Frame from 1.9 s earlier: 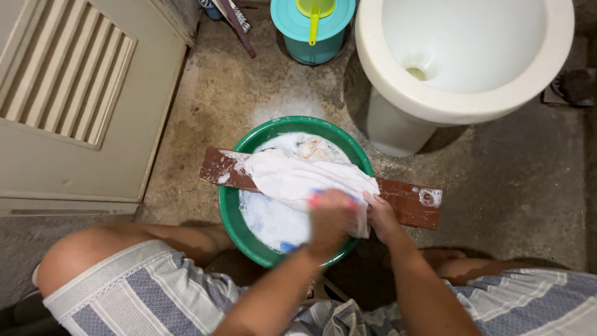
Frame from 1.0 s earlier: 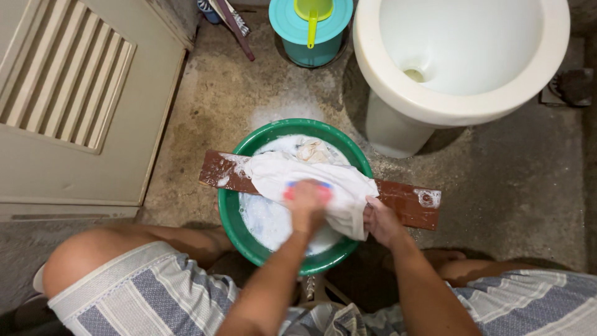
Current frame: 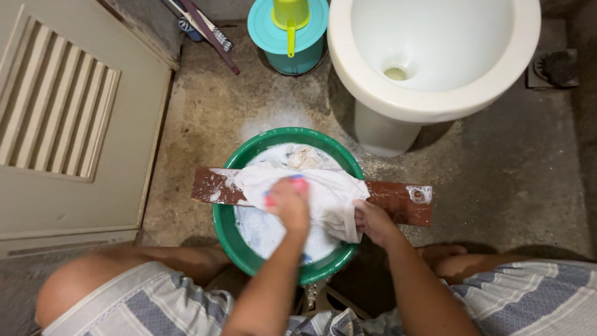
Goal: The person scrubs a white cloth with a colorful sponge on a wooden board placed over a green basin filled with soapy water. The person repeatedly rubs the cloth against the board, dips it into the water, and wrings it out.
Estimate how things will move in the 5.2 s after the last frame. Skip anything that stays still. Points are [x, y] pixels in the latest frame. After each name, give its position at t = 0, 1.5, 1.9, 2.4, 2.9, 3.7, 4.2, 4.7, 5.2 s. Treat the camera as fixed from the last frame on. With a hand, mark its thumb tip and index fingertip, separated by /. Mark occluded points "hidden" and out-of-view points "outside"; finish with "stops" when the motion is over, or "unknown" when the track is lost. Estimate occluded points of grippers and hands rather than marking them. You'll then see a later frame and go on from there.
pink and blue scrub brush: [287, 190] [344, 184] [269, 168] [262, 185] [298, 193] [247, 197] [268, 188] [283, 188] [265, 182]
white cloth: [306, 194] [294, 188] [307, 193] stops
left hand: [305, 183]/[288, 179] [361, 189]/[349, 176] [287, 162]/[273, 157] [282, 178]/[267, 173] [310, 195]/[301, 184] [269, 189]/[250, 185] [278, 188]/[267, 184] [293, 200]/[278, 188] [277, 180]/[260, 181]
right hand: [356, 202]/[347, 206] [359, 200]/[349, 203] [358, 204]/[349, 207] [359, 205]/[349, 208] [362, 205]/[350, 204] [361, 204]/[349, 203] [338, 202]/[334, 199] [341, 203]/[336, 201] [347, 195]/[355, 191]

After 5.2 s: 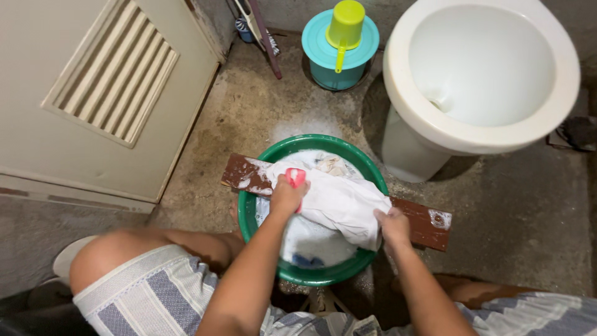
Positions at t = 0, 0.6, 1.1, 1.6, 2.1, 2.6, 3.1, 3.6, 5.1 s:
pink and blue scrub brush: [296, 184] [312, 186] [303, 196] [313, 171] [320, 151] [275, 180] [277, 181] [314, 176] [318, 169]
white cloth: [332, 201] [332, 180] [329, 183] [331, 182] [327, 180] [323, 184] [325, 186] [332, 189] [329, 182]
left hand: [309, 184]/[290, 182] [315, 199]/[305, 174] [307, 204]/[300, 185] [317, 182]/[313, 169] [324, 164]/[314, 143] [284, 190]/[266, 172] [286, 190]/[267, 171] [319, 188]/[311, 168] [323, 180]/[320, 167]
right hand: [373, 210]/[380, 208] [321, 199]/[329, 171] [316, 203]/[328, 174] [320, 201]/[328, 170] [321, 208]/[329, 176] [310, 205]/[309, 188] [310, 206]/[306, 189] [327, 226]/[320, 202] [329, 214]/[328, 184]

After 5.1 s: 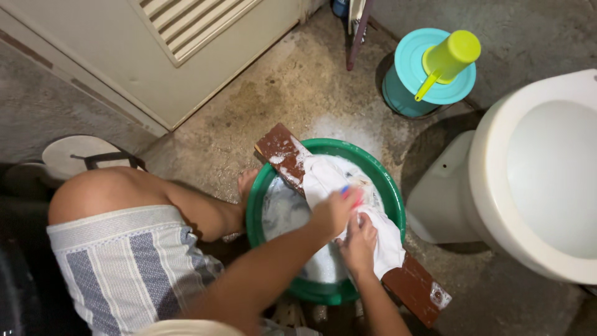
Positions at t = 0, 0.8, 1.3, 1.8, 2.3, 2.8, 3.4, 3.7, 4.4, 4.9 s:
pink and blue scrub brush: [352, 196] [335, 178] [328, 184] [357, 218] [385, 210] [394, 215] [391, 211] [373, 260] [358, 253] [357, 243]
left hand: [351, 208]/[355, 195] [329, 188]/[335, 167] [330, 199]/[328, 171] [358, 226]/[359, 213] [383, 221]/[393, 200] [394, 229]/[399, 206] [394, 224]/[397, 205] [375, 276]/[379, 258] [348, 259]/[369, 253] [342, 243]/[366, 235]
right hand: [338, 243]/[352, 213] [325, 237]/[332, 215] [361, 236]/[367, 238] [376, 260]/[373, 249] [372, 266]/[367, 255] [369, 267]/[368, 259] [367, 270]/[364, 259] [365, 270]/[364, 257] [371, 270]/[368, 255] [373, 275]/[369, 262]

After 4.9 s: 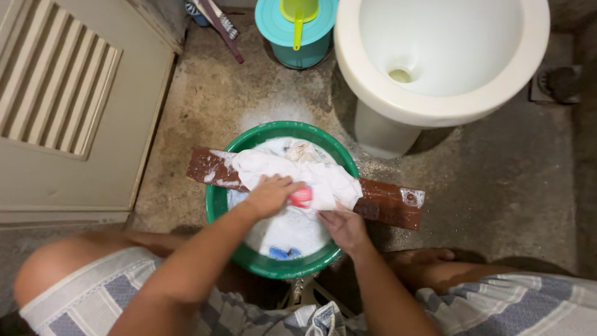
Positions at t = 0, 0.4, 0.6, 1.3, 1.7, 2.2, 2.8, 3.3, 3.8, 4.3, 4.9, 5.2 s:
pink and blue scrub brush: [299, 196] [340, 202] [304, 195] [344, 199] [281, 196] [319, 155] [313, 148] [314, 179] [313, 195] [267, 179] [264, 188] [265, 183]
white cloth: [298, 181] [293, 181] [298, 181] [292, 179] [298, 180] [294, 182] [290, 179] [289, 182] [289, 176] [296, 181] [286, 186] [290, 186]
left hand: [287, 204]/[303, 185] [323, 210]/[340, 193] [292, 203]/[308, 186] [328, 208]/[343, 190] [272, 205]/[283, 183] [323, 160]/[319, 145] [318, 154]/[313, 140] [317, 188]/[316, 174] [318, 208]/[317, 193] [273, 172]/[263, 166] [270, 205]/[250, 181] [272, 197]/[256, 183]
right hand: [337, 211]/[329, 204] [348, 205]/[332, 206] [349, 205]/[330, 206] [351, 199]/[331, 201] [333, 205]/[334, 201] [332, 206]/[331, 201] [329, 208]/[325, 202] [327, 211]/[323, 204] [325, 206]/[319, 200] [323, 202]/[321, 199] [326, 195]/[321, 172] [342, 207]/[344, 185]

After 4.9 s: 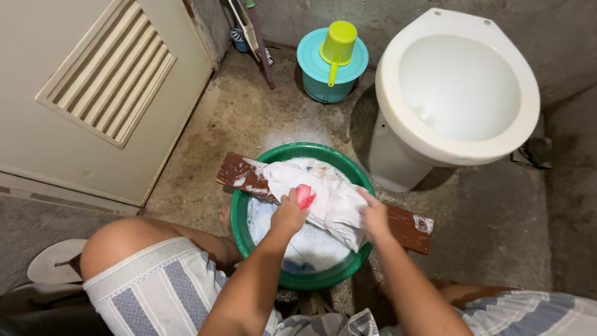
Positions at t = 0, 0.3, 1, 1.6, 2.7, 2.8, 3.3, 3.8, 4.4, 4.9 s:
pink and blue scrub brush: [304, 196] [307, 192] [365, 202] [373, 192] [402, 216] [397, 212] [406, 214] [371, 193] [363, 200] [347, 192]
left hand: [308, 212]/[292, 188] [312, 204]/[297, 191] [367, 215]/[375, 199] [372, 204]/[381, 192] [388, 220]/[399, 208] [388, 220]/[397, 207] [394, 219]/[405, 217] [371, 200]/[377, 188] [356, 197]/[370, 193] [340, 190]/[352, 183]
right hand: [359, 210]/[356, 189] [372, 223]/[375, 204] [378, 218]/[385, 211] [381, 217]/[386, 214] [375, 225]/[374, 218] [375, 225]/[374, 218] [375, 226]/[374, 220] [374, 225]/[372, 218] stops

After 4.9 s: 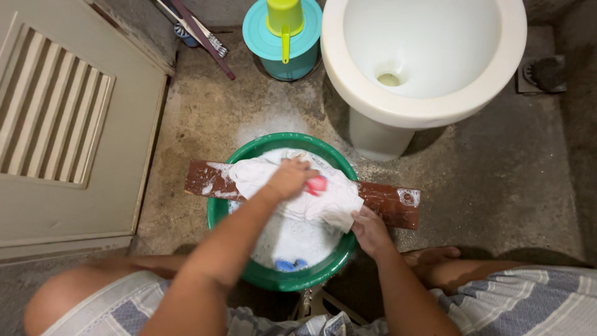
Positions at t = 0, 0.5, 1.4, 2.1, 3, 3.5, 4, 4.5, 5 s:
pink and blue scrub brush: [315, 185] [307, 182] [342, 183] [330, 204] [325, 213] [291, 195] [264, 187] [266, 237] [291, 227]
white cloth: [298, 191] [299, 191] [297, 185] [298, 182] [298, 184] [296, 183] [301, 185] [298, 184] [288, 179]
left hand: [307, 184]/[318, 174] [298, 183]/[309, 175] [344, 189]/[335, 173] [329, 217]/[321, 195] [326, 227]/[316, 204] [289, 195]/[291, 190] [260, 187]/[264, 184] [266, 244]/[271, 226] [291, 228]/[289, 224]
right hand: [354, 211]/[348, 202] [354, 210]/[351, 202] [346, 208]/[350, 189] [343, 207]/[348, 187] [347, 206]/[352, 184] [301, 214]/[304, 187] [343, 198]/[345, 201] [352, 193]/[350, 195] [308, 201]/[311, 197]

